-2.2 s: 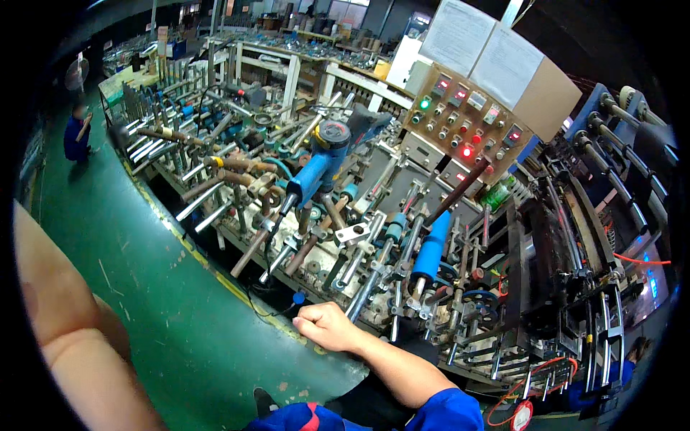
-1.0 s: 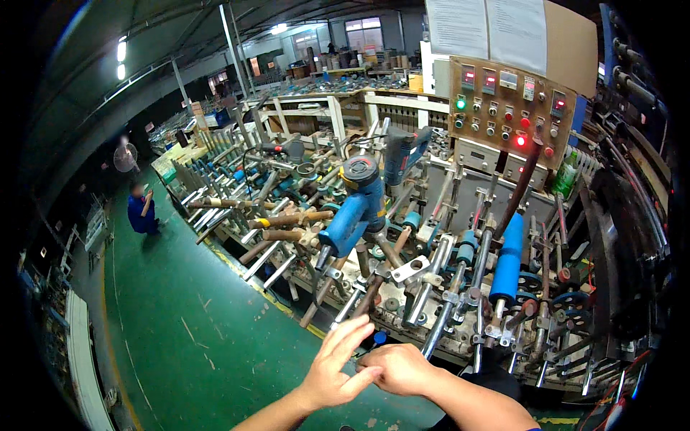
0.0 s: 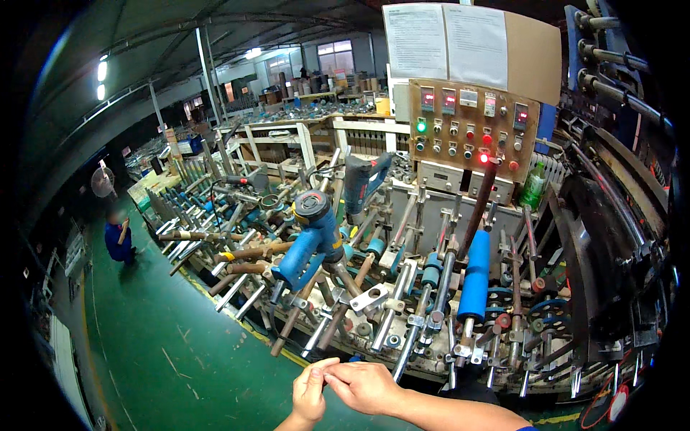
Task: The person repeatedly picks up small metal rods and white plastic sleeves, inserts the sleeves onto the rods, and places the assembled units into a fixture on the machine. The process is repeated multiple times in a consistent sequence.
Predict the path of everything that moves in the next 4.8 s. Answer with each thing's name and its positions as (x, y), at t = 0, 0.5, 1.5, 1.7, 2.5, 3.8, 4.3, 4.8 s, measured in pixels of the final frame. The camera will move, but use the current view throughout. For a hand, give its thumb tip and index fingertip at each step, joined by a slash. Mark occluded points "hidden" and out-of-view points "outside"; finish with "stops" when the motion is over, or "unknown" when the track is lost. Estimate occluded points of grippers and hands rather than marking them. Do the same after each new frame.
left hand: (316, 369)/(331, 361) (317, 376)/(318, 374) (310, 388)/(312, 384) (315, 391)/(315, 387) (326, 394)/(324, 396) (326, 395)/(329, 393) (325, 399)/(329, 399) (323, 399)/(323, 400)
right hand: (326, 380)/(326, 374) (325, 386)/(332, 384) (320, 400)/(332, 399) (318, 400)/(328, 400) (338, 410)/(343, 406) (336, 401)/(342, 397) (338, 404)/(345, 401) (340, 403)/(346, 402)

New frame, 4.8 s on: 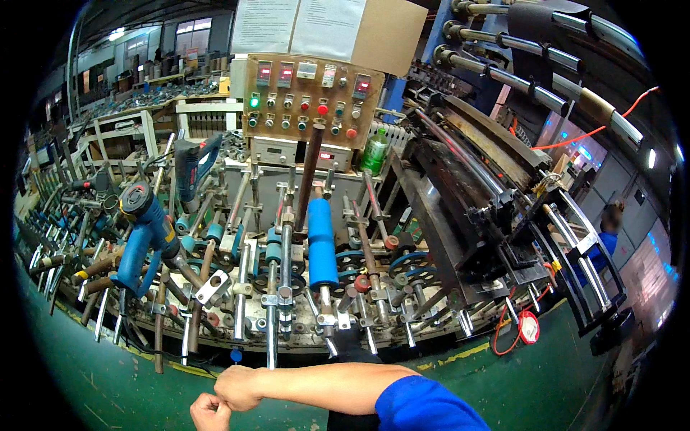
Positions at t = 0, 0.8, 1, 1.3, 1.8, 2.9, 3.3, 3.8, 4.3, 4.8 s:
left hand: (222, 403)/(222, 404) (195, 404)/(202, 405) (207, 404)/(214, 409) (214, 402)/(218, 411) outside outside outside outside outside outside
right hand: (237, 402)/(242, 399) (238, 404)/(240, 401) (234, 393)/(236, 391) (238, 377)/(240, 374) (297, 429)/(297, 426) outside outside outside outside outside

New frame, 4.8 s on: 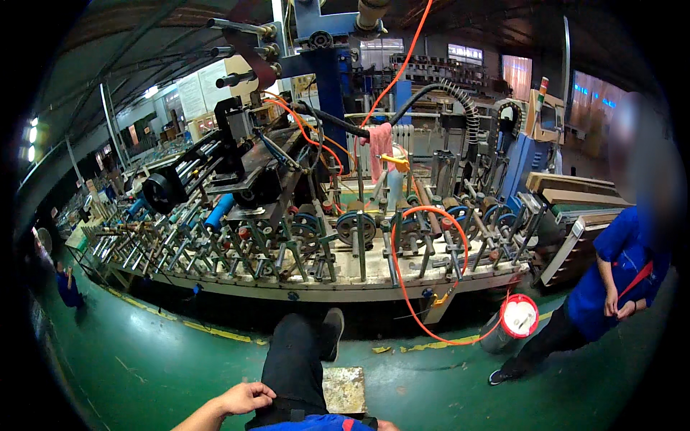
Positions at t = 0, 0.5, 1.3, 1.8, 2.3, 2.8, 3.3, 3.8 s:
left hand: (269, 401)/(273, 398) (419, 392)/(415, 385) (319, 222)/(339, 227) (375, 290)/(376, 278) (379, 277)/(379, 268) (352, 220)/(350, 224) (353, 217)/(352, 224) (377, 242)/(369, 236)
right hand: (365, 427)/(362, 423) outside (414, 423)/(412, 423) (407, 406)/(406, 406) (413, 405)/(412, 405) (458, 400)/(458, 400) (448, 394)/(447, 395) (408, 412)/(403, 414)

